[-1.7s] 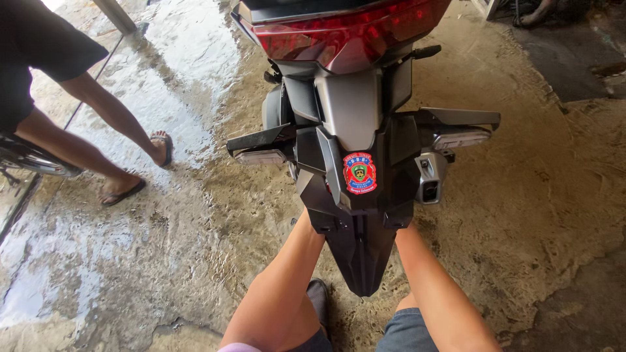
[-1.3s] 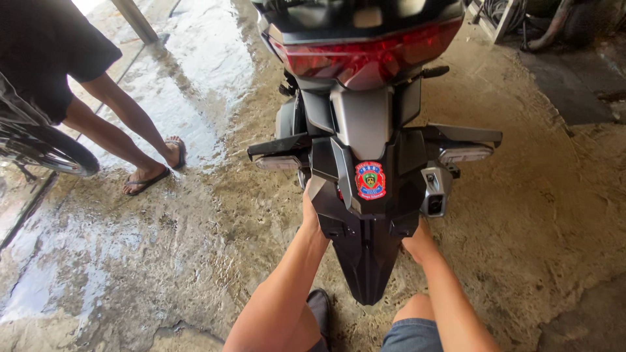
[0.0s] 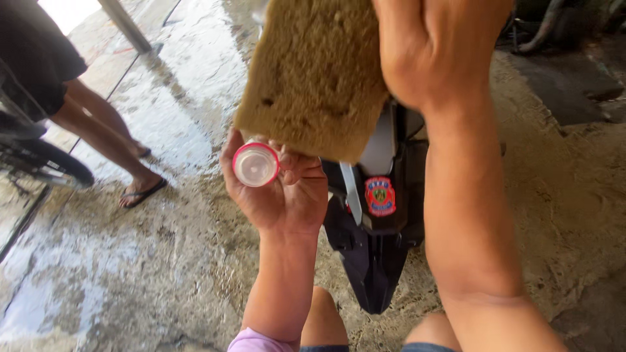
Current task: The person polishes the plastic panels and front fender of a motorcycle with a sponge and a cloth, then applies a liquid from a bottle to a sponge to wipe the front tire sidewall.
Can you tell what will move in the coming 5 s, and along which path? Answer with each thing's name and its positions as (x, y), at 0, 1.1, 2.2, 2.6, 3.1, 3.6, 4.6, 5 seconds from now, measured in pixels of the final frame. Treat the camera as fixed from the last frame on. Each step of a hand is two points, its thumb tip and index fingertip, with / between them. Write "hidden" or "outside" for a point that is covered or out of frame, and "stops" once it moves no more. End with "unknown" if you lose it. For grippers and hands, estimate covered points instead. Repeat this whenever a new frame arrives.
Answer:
yellow-brown sponge: (315, 76) (392, 115) (454, 13) (405, 28) outside outside outside outside
small clear bottle with pink ring: (255, 163) (326, 79) (420, 26) (382, 40) (379, 8) (389, 0) outside outside
grey and lime-green cloth: hidden outside outside outside outside (370, 46) outside outside
teal blue cloth: hidden outside outside outside outside (388, 35) outside outside
left hand: (232, 141)/(262, 128) (316, 57)/(336, 58) (395, 10)/(417, 5) (362, 30)/(376, 24) (360, 2)/outside outside outside outside
right hand: outside/(405, 17) (454, 64)/(445, 79) outside (427, 19)/(425, 26) (393, 17)/(387, 20) (375, 46)/(374, 51) outside outside

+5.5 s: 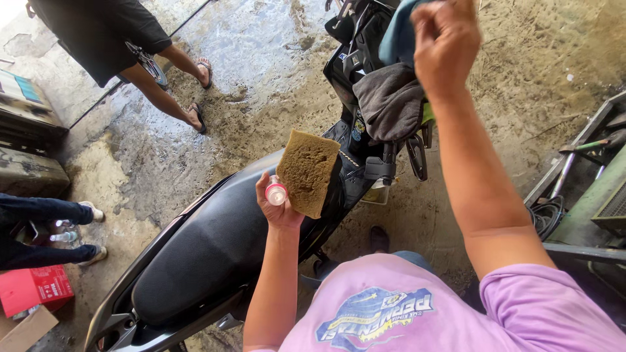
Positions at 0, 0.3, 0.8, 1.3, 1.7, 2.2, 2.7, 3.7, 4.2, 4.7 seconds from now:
yellow-brown sponge: (308, 172) (309, 173) (307, 172) (272, 199) (191, 250) (119, 315) (234, 191) (239, 206) (253, 215) (258, 229)
small clear bottle with pink ring: (276, 193) (278, 194) (276, 193) (246, 221) (175, 281) outside (208, 224) (200, 257) (203, 222) (205, 224)
teal blue cloth: (401, 34) (392, 32) (380, 30) (377, 47) (377, 47) (377, 47) (377, 47) hidden hidden hidden
black hinged scooter seat: (220, 240) (220, 240) (220, 240) (220, 240) (260, 202) (220, 214) (312, 100) (314, 126) stops
left hand: (263, 173)/(285, 160) (263, 176)/(283, 165) (262, 175)/(282, 164) (230, 205)/(243, 199) (158, 274)/(169, 258) outside/(97, 313) (185, 209)/(206, 190) (177, 251)/(191, 251) (189, 212)/(195, 219) (199, 210)/(197, 218)

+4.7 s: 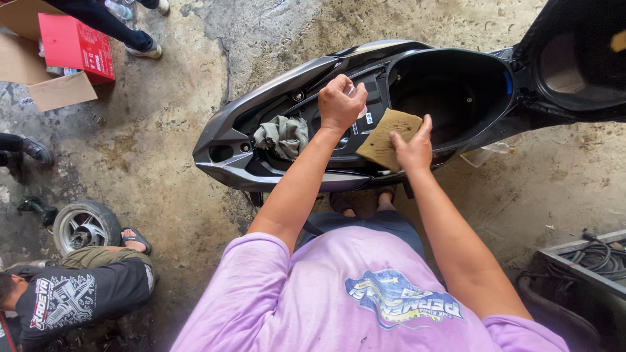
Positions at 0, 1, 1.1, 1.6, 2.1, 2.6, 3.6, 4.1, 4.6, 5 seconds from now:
yellow-brown sponge: (388, 138) (398, 130) (391, 133) (387, 132) (359, 93) (347, 94) (329, 113) (328, 101) (308, 121) (341, 144)
small clear bottle with pink ring: (358, 104) (353, 101) (354, 100) (365, 86) (328, 95) (309, 98) (296, 138) (286, 139) (261, 138) (286, 143)
crumpled pale grey-green rag: (282, 136) (282, 136) (282, 136) (282, 136) (282, 136) (282, 136) (282, 136) (283, 106) (256, 110) (261, 118)
left hand: (362, 84)/(351, 91) (343, 65)/(343, 80) (346, 66)/(347, 81) (364, 46)/(361, 63) (302, 69)/(314, 83) (287, 75)/(301, 87) (272, 117)/(303, 117) (274, 121)/(282, 121) (246, 119)/(256, 118) (274, 124)/(284, 126)
right hand: (394, 131)/(424, 115) (381, 151)/(392, 125) (376, 156)/(388, 129) (371, 158)/(385, 127) (352, 127)/(360, 103) (351, 112)/(353, 91) (334, 133)/(328, 114) (329, 125)/(329, 105) (302, 150)/(300, 137) (344, 161)/(339, 152)

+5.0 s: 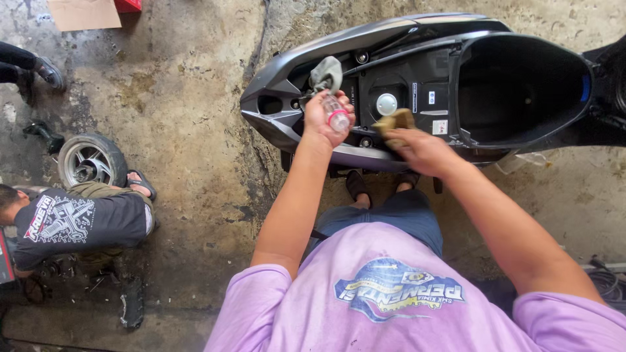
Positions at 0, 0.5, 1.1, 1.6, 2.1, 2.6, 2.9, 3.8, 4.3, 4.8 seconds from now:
yellow-brown sponge: (394, 127) (373, 162) (384, 105) (401, 101) (382, 136) (418, 112) (346, 79) (497, 56) (546, 81) (490, 160)
small clear bottle with pink ring: (335, 113) (342, 123) (355, 146) (367, 145) (345, 137) (337, 138) (332, 139) (411, 124) (429, 116) (403, 120)
crumpled pale grey-green rag: (326, 75) (343, 116) stops
left hand: (327, 90)/(337, 94) (331, 102)/(343, 104) (346, 127)/(358, 128) (360, 121)/(375, 123) (333, 116)/(346, 116) (326, 114)/(339, 114) (324, 115)/(337, 117) (403, 95)/(419, 97) (425, 86)/(442, 90) (396, 89)/(412, 95)
right hand: (394, 146)/(389, 135) (382, 182)/(374, 166) (382, 127)/(379, 104) (400, 125)/(399, 106) (381, 118)/(382, 118) (425, 104)/(414, 98) (360, 92)/(358, 84) (487, 74)/(488, 68) (544, 99)/(543, 100) (473, 175)/(476, 173)

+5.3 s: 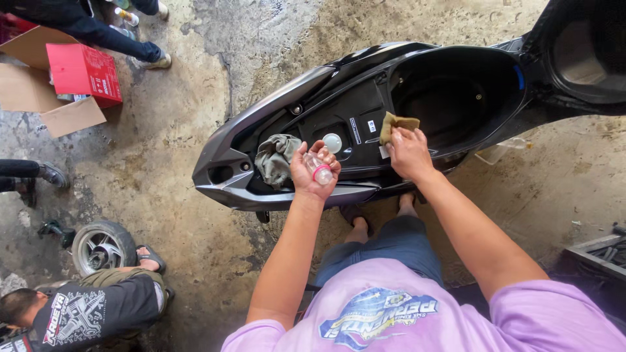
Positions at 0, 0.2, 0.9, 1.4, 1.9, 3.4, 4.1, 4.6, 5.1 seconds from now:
yellow-brown sponge: (398, 128) (387, 96) (380, 157) (381, 100) (314, 129) (410, 122) (386, 143) (378, 143) (410, 108)
small clear bottle with pink ring: (318, 169) (322, 170) (334, 158) (302, 157) (289, 167) (394, 104) (347, 148) (356, 136) (360, 137)
left hand: (304, 141)/(320, 143) (307, 140)/(323, 144) (318, 127)/(334, 133) (284, 127)/(296, 133) (269, 139)/(282, 144) (389, 58)/(380, 69) (324, 126)/(339, 132) (338, 113)/(351, 118) (344, 116)/(356, 120)
right hand: (385, 141)/(391, 123) (375, 115)/(381, 101) (370, 177)/(369, 160) (359, 126)/(369, 108) (327, 142)/(325, 129) (433, 121)/(404, 103) (377, 140)/(371, 149) (376, 140)/(371, 149) (407, 132)/(407, 125)

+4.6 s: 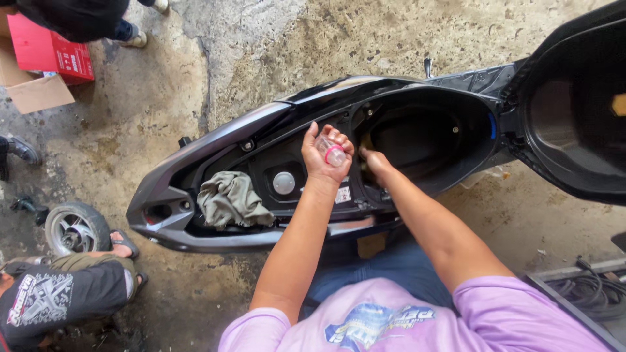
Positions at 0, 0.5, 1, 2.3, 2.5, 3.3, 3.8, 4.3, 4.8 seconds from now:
yellow-brown sponge: (365, 150) (404, 116) (453, 115) (479, 106) (445, 122) (559, 116) outside outside outside
small clear bottle with pink ring: (331, 152) (337, 152) (335, 155) (336, 156) (345, 155) (359, 163) (445, 166) (472, 161) (448, 151)
left hand: (312, 123)/(326, 131) (321, 125)/(334, 131) (319, 127)/(333, 132) (322, 123)/(336, 131) (329, 123)/(344, 131) (346, 124)/(361, 136) (430, 122)/(450, 135) (459, 117)/(479, 132) (432, 106)/(452, 119)
right hand: (363, 146)/(357, 155) (397, 142)/(399, 133) (439, 118)/(442, 106) (499, 105)/(490, 92) (448, 123)/(447, 120) (543, 166)/(560, 139) outside (591, 47)/(601, 10) (574, 32)/(582, 20)

